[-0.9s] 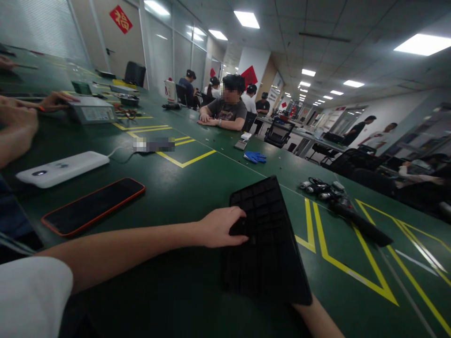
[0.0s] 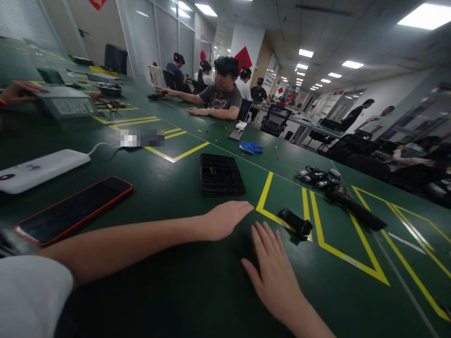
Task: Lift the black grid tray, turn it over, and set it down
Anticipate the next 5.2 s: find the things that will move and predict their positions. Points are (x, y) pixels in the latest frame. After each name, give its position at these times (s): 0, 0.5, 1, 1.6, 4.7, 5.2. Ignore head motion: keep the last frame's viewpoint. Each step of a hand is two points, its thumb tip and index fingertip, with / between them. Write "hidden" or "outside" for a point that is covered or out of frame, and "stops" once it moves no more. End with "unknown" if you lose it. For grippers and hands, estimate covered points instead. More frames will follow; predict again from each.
black grid tray: (221, 175) (221, 175) (221, 175) (221, 175) (265, 239) (265, 240)
small black plastic stand neck: (295, 223) (295, 223) (295, 223) (287, 217) hidden hidden
left hand: (234, 214)/(252, 205) (253, 289)/(277, 253) outside/(280, 325) (237, 217)/(235, 220) (251, 220)/(244, 222) (250, 222)/(248, 211)
right hand: (249, 257)/(253, 226) (219, 297)/(221, 253) unknown

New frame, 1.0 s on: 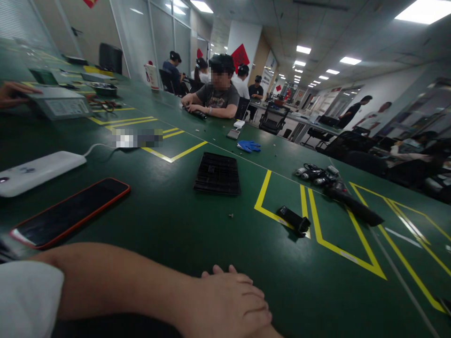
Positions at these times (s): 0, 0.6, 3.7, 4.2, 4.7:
black grid tray: (218, 175) (218, 175) (262, 237) (263, 238) (265, 233)
small black plastic stand neck: (292, 221) (285, 215) hidden hidden hidden
left hand: outside/(278, 322) (236, 216)/(234, 219) (249, 219)/(242, 221) (247, 221)/(246, 209) (248, 230)/(249, 204)

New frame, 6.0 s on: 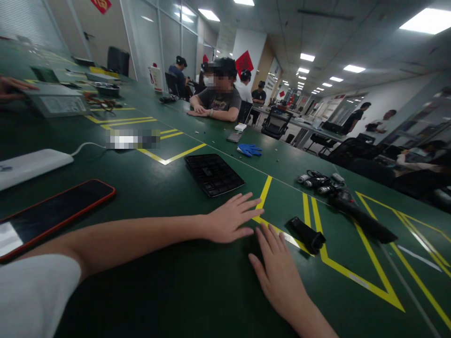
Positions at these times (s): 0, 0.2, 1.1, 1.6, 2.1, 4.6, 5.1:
black grid tray: (214, 175) (214, 175) (214, 175) (214, 175) (216, 175) (269, 257) (269, 257)
small black plastic stand neck: (307, 235) (307, 235) (297, 228) (300, 230) (299, 230) hidden hidden
left hand: (252, 232)/(264, 212) outside (243, 227)/(249, 213) (234, 208)/(241, 211) (217, 176)/(204, 169) (252, 231)/(244, 233) (249, 237)/(250, 224)
right hand: (249, 258)/(252, 231) (221, 337)/(202, 311) (298, 234)/(300, 220) stops

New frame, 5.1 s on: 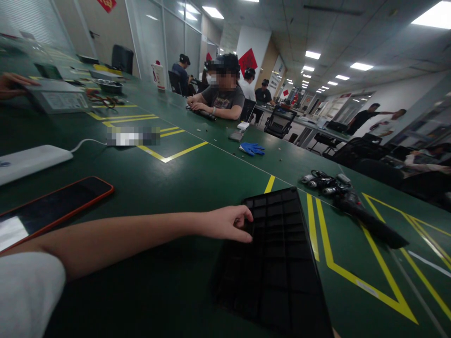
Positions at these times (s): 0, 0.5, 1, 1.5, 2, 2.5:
black grid tray: (271, 261) (260, 229) (220, 176) stops
left hand: (251, 240)/(252, 225) (240, 224)/(242, 208) (214, 175)/(211, 168) (244, 234)/(266, 235) outside unknown

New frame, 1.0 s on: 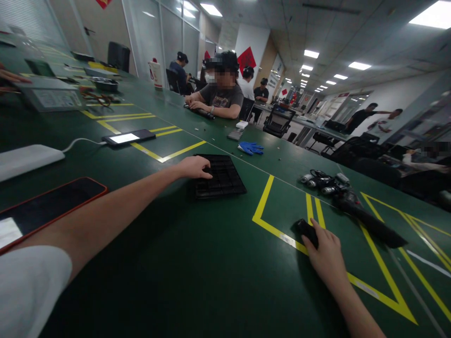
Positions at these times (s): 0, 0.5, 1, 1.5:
left hand: (212, 175)/(209, 169) (243, 236)/(265, 236) outside unknown
right hand: (305, 234)/(311, 220) (242, 288)/(228, 270) unknown

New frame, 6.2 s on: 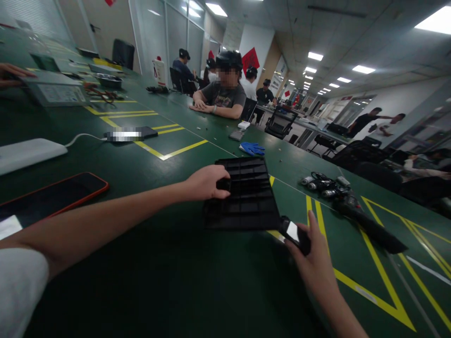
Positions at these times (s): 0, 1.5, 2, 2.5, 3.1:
black grid tray: (241, 194) (214, 178) stops
small black plastic stand neck: (295, 235) (310, 241) (301, 234) (304, 234) (305, 236)

